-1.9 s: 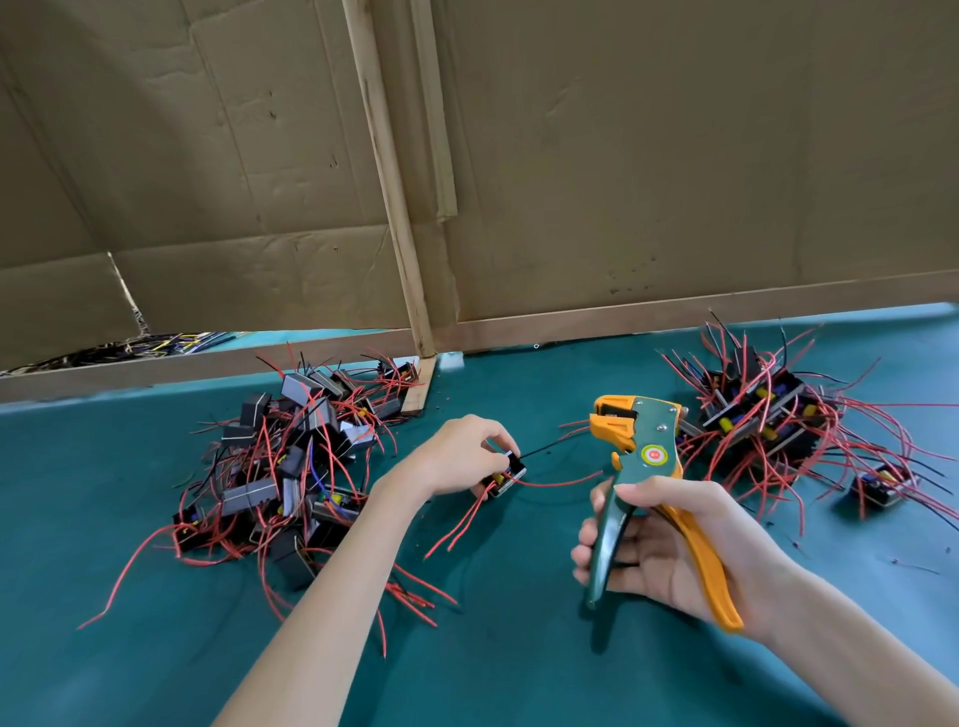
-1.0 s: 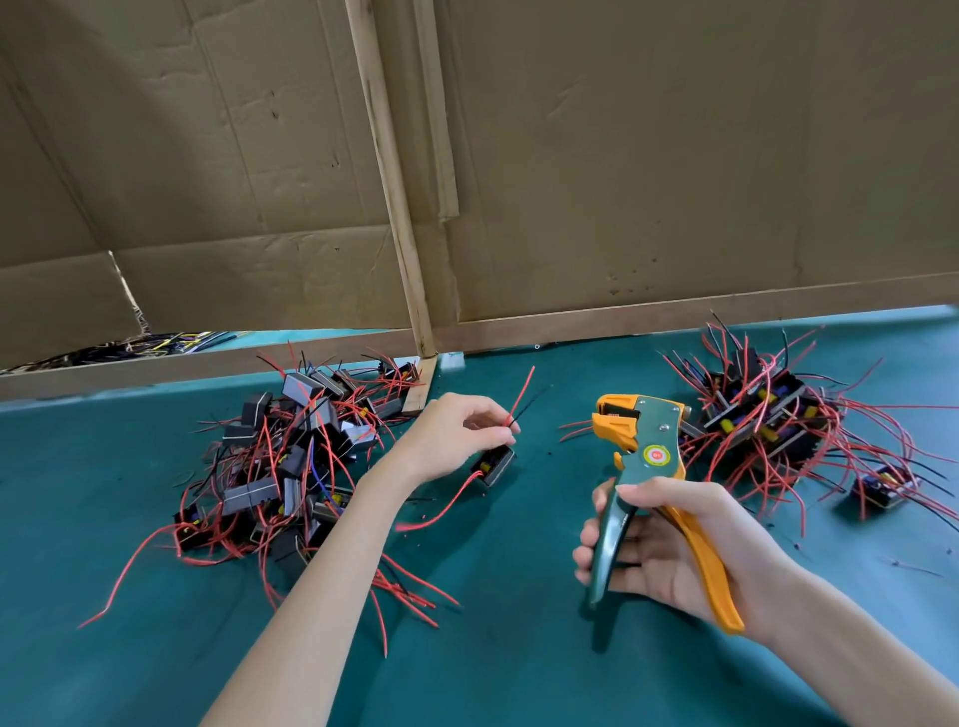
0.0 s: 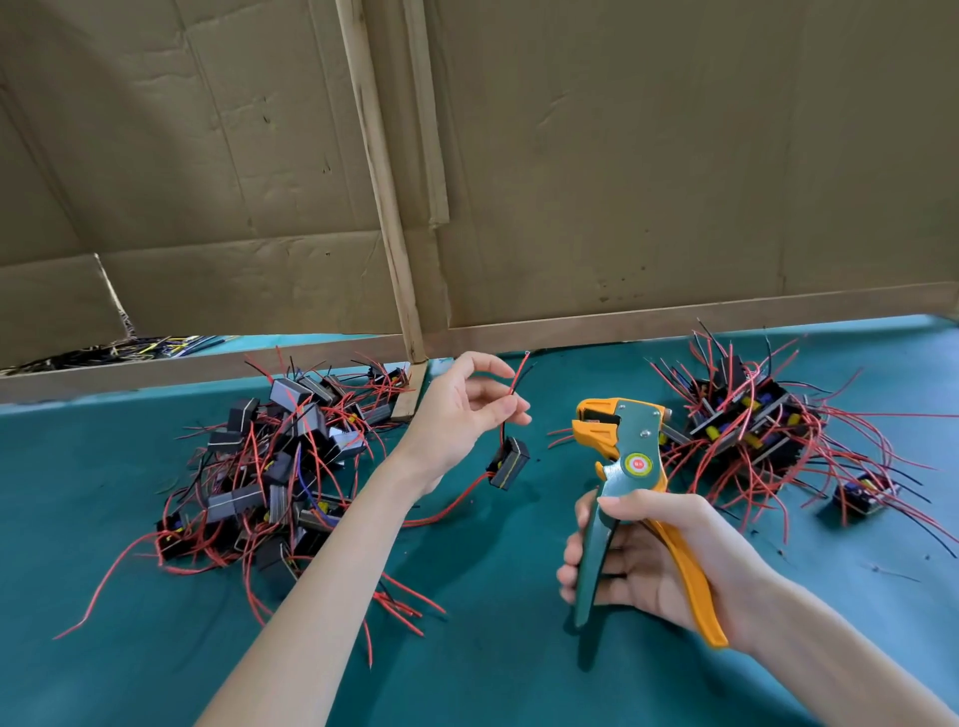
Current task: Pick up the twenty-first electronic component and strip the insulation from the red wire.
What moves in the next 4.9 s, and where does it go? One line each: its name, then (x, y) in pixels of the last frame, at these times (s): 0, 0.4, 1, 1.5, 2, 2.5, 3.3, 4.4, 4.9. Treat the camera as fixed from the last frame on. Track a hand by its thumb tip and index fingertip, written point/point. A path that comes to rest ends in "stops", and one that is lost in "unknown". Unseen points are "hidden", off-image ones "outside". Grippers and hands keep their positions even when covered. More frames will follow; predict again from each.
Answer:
green and orange wire stripper: (634, 477) (633, 478) (634, 478) (635, 486) (633, 491) (637, 494) (634, 483) (626, 498) (629, 502)
black component with red and black wires: (508, 463) (502, 451) (492, 457) (499, 473) (488, 473) (488, 473) (488, 475) (478, 477) (466, 475)
left hand: (513, 402)/(512, 382) (498, 399)/(498, 391) (537, 391)/(545, 386) (552, 413)/(553, 415) (549, 416)/(549, 423) (550, 418)/(550, 422) (548, 418)/(548, 422) (548, 422)/(543, 430) (540, 430)/(540, 435)
right hand: (589, 525)/(573, 533) (589, 523)/(573, 533) (582, 542)/(569, 537) (575, 551)/(565, 536) (575, 560)/(569, 545) (568, 556)/(576, 548) (574, 549)/(577, 547) (562, 563)/(563, 548) (567, 568)/(577, 565)

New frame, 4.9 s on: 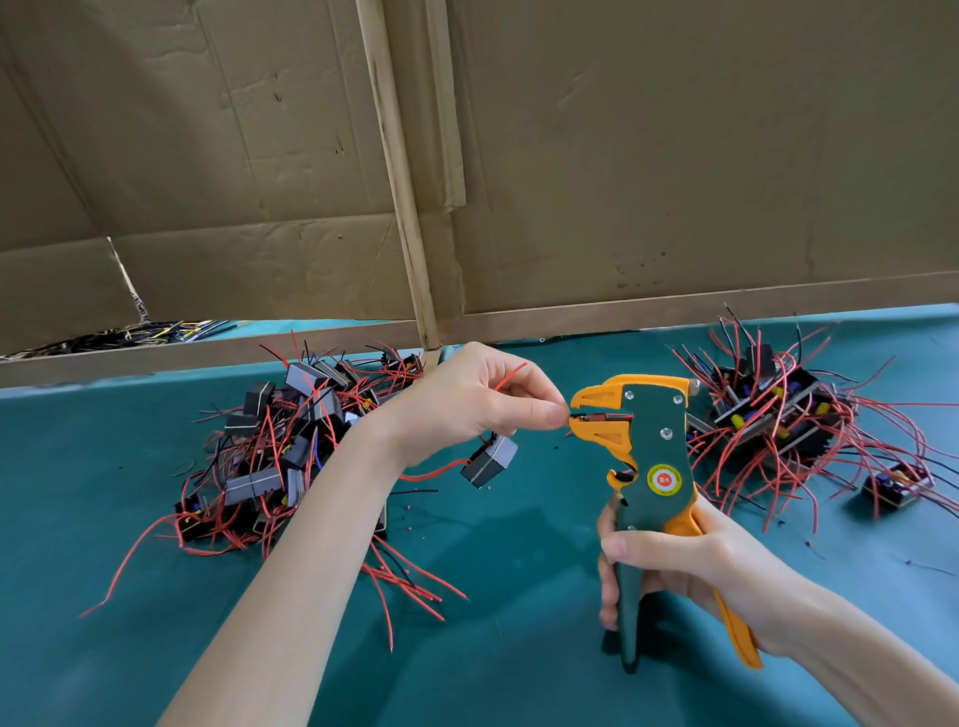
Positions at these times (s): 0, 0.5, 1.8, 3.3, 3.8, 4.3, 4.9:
green and orange wire stripper: (659, 490) (675, 470) (675, 457) (662, 482) (660, 488) (669, 490) (660, 471)
black component with red and black wires: (489, 460) (499, 463) (523, 480) (520, 464) (517, 454) (515, 453) (496, 465)
left hand: (565, 416)/(566, 421) (563, 410)/(538, 400) (557, 407)/(576, 416) (568, 412)/(574, 418) (567, 416)/(575, 425) (566, 418)/(573, 424) (546, 411)/(554, 418)
right hand: (596, 556)/(603, 553) (602, 527)/(634, 560) (619, 512)/(601, 508) (608, 540)/(595, 534) (605, 543)/(596, 544) (602, 545)/(617, 550) (606, 537)/(586, 528)

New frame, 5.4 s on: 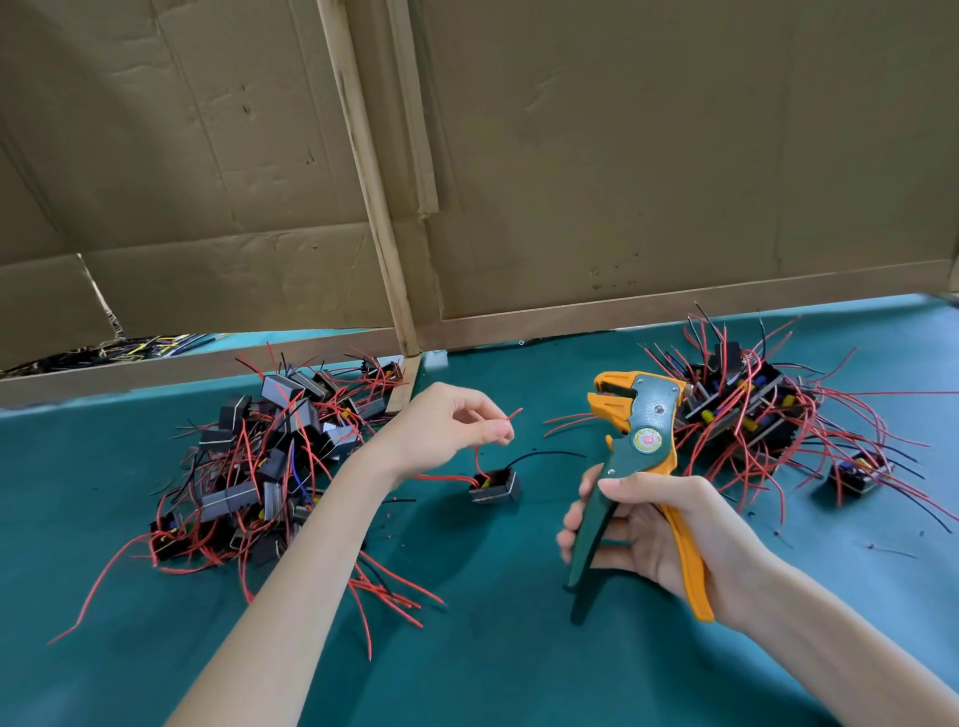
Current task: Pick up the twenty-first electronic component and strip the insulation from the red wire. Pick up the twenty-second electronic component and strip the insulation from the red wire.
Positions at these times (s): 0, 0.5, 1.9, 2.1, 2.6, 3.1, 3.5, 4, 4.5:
black component with red and black wires: (493, 486) (613, 324) hidden hidden hidden hidden hidden hidden hidden
black component with red and black wires: hidden hidden hidden hidden (474, 380) (480, 476) (486, 476) stops
left hand: (509, 427)/(511, 438) (607, 254)/(623, 259) (347, 427)/(372, 409) (374, 412)/(387, 371) (489, 394)/(490, 308) (506, 427)/(501, 391) (500, 434)/(497, 391) (510, 440)/(496, 413) (519, 433)/(502, 428)

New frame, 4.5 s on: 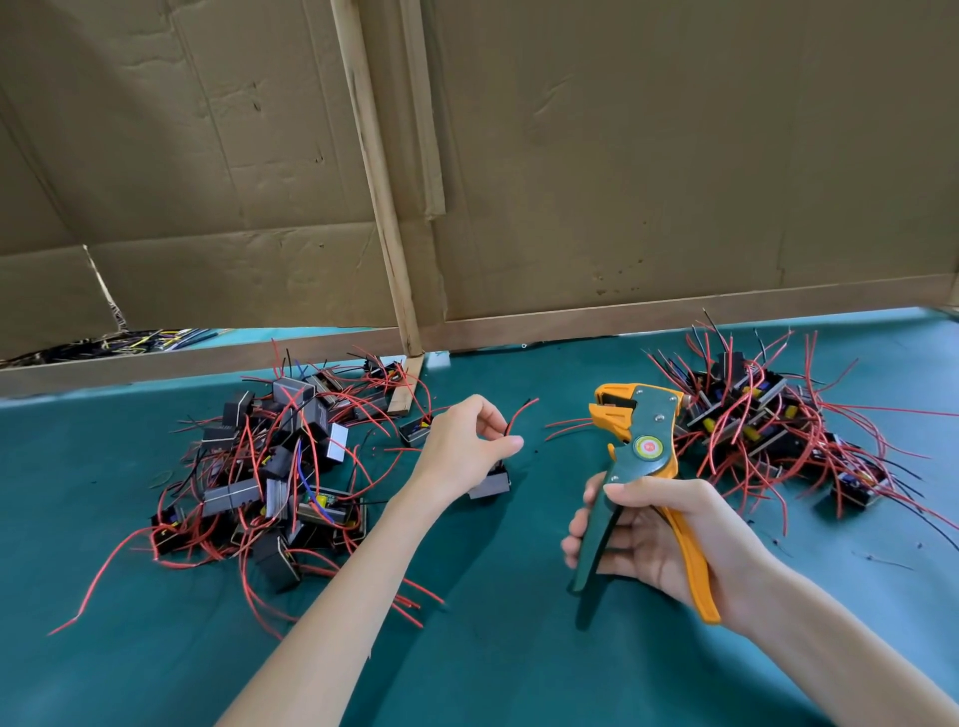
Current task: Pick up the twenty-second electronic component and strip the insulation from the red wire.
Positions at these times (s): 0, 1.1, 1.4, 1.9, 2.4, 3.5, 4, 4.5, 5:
green and orange wire stripper: (643, 460) (644, 459) (647, 456) (639, 465) (637, 473) (660, 460) (670, 446) (646, 466) (642, 471)
black component with red and black wires: (489, 483) (500, 469) (496, 460) (478, 456) (478, 465) (491, 466) (494, 445) (502, 459) (482, 457)
left hand: (521, 436)/(504, 430) (527, 404)/(552, 397) (530, 390)/(544, 372) (544, 384)/(547, 394) (552, 399)/(550, 410) (547, 401)/(538, 409) (537, 383)/(552, 399) (543, 388)/(561, 391) (545, 396)/(553, 405)
right hand: (599, 502)/(578, 505) (600, 505)/(578, 510) (601, 510)/(580, 508) (591, 527)/(570, 520) (585, 535)/(570, 524) (587, 503)/(624, 550) (605, 491)/(596, 494) (590, 516)/(578, 523) (587, 522)/(576, 527)

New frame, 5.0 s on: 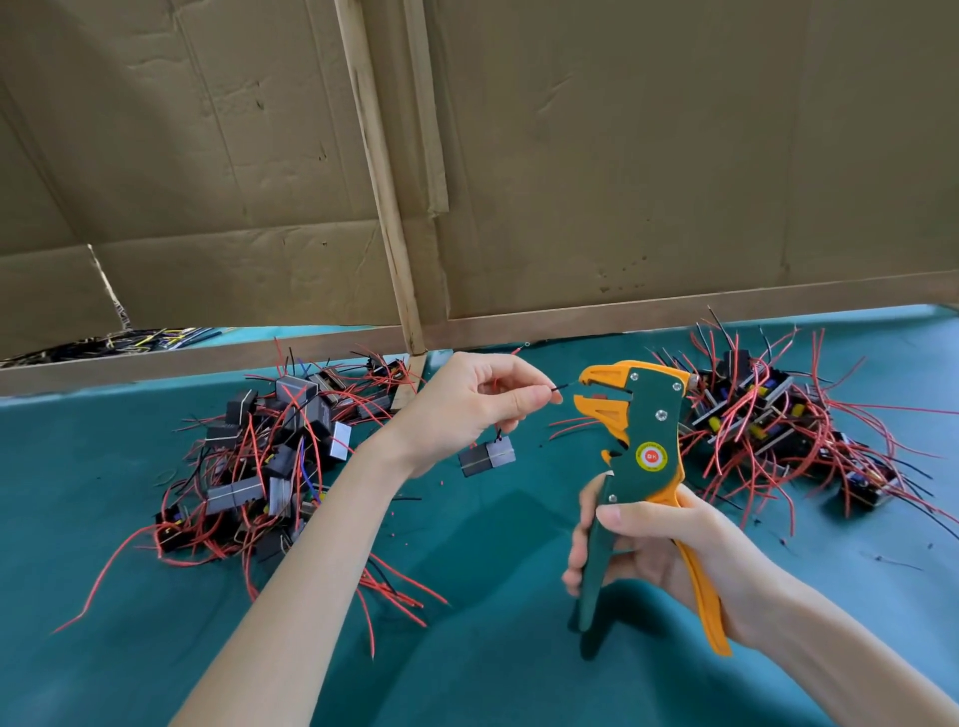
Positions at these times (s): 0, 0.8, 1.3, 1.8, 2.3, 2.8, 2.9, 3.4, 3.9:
green and orange wire stripper: (647, 469) (637, 484) (644, 490) (630, 486) (630, 490) (639, 492) (641, 491) (629, 469) (647, 471)
black component with red and black wires: (485, 456) (471, 451) (465, 447) (465, 451) (462, 455) (461, 457) (463, 459) (479, 409) (788, 401)
left hand: (548, 394)/(557, 403) (554, 410)/(558, 418) (557, 412)/(562, 422) (547, 411)/(549, 419) (548, 418)/(551, 418) (546, 419)/(546, 424) (546, 418)/(546, 421) (523, 340)/(527, 346) (765, 375)/(799, 369)
right hand: (591, 521)/(580, 526) (584, 546)/(578, 546) (579, 547)/(594, 554) (582, 556)/(574, 550) (580, 558)/(575, 556) (578, 559)/(596, 563) (576, 551)/(599, 566) (591, 537)/(563, 525) (574, 510)/(560, 498)

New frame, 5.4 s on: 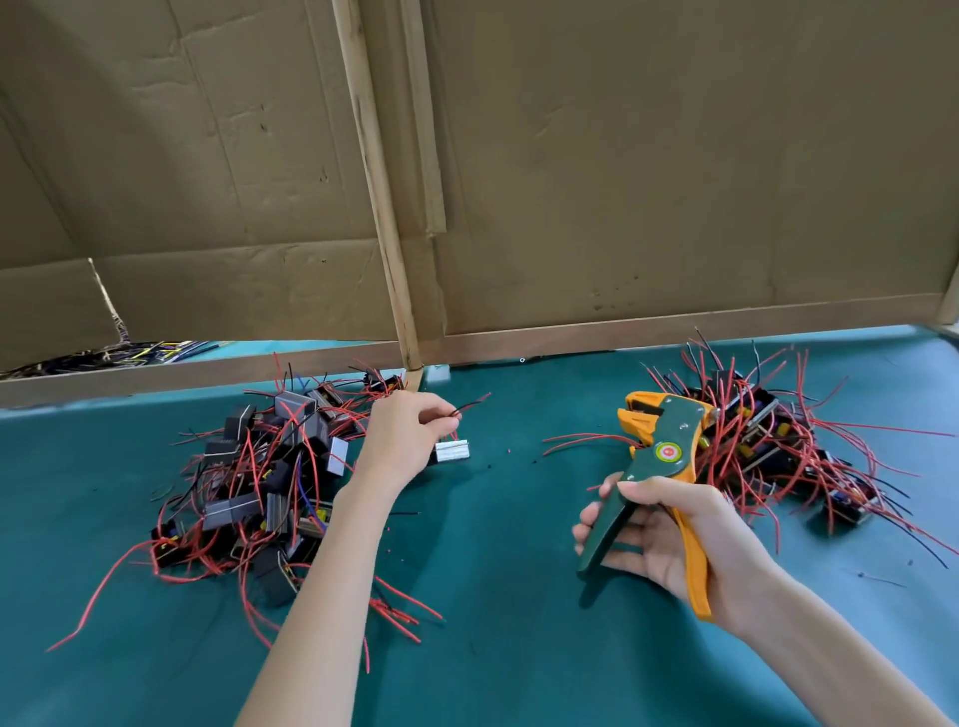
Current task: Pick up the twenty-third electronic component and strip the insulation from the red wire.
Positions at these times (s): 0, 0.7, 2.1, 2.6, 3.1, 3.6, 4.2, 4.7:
green and orange wire stripper: (661, 465) (612, 501) (608, 512) (608, 519) (610, 522) (621, 494) (611, 501) (607, 512)
black component with red and black wires: (450, 451) (480, 517) (478, 512) (472, 508) (472, 507) (480, 527) (478, 497) (494, 508)
left hand: (452, 420)/(459, 421) (493, 471)/(483, 476) (516, 459)/(525, 458) (516, 458)/(524, 461) (513, 454)/(523, 457) (509, 488)/(517, 490) (498, 451)/(511, 446) (518, 448)/(521, 450)
right hand: (615, 499)/(597, 502) (586, 561)/(567, 577) (570, 580)/(557, 585) (568, 586)/(562, 590) (553, 581)/(577, 599) (564, 547)/(557, 553) (565, 560)/(562, 570) (562, 568)/(554, 578)

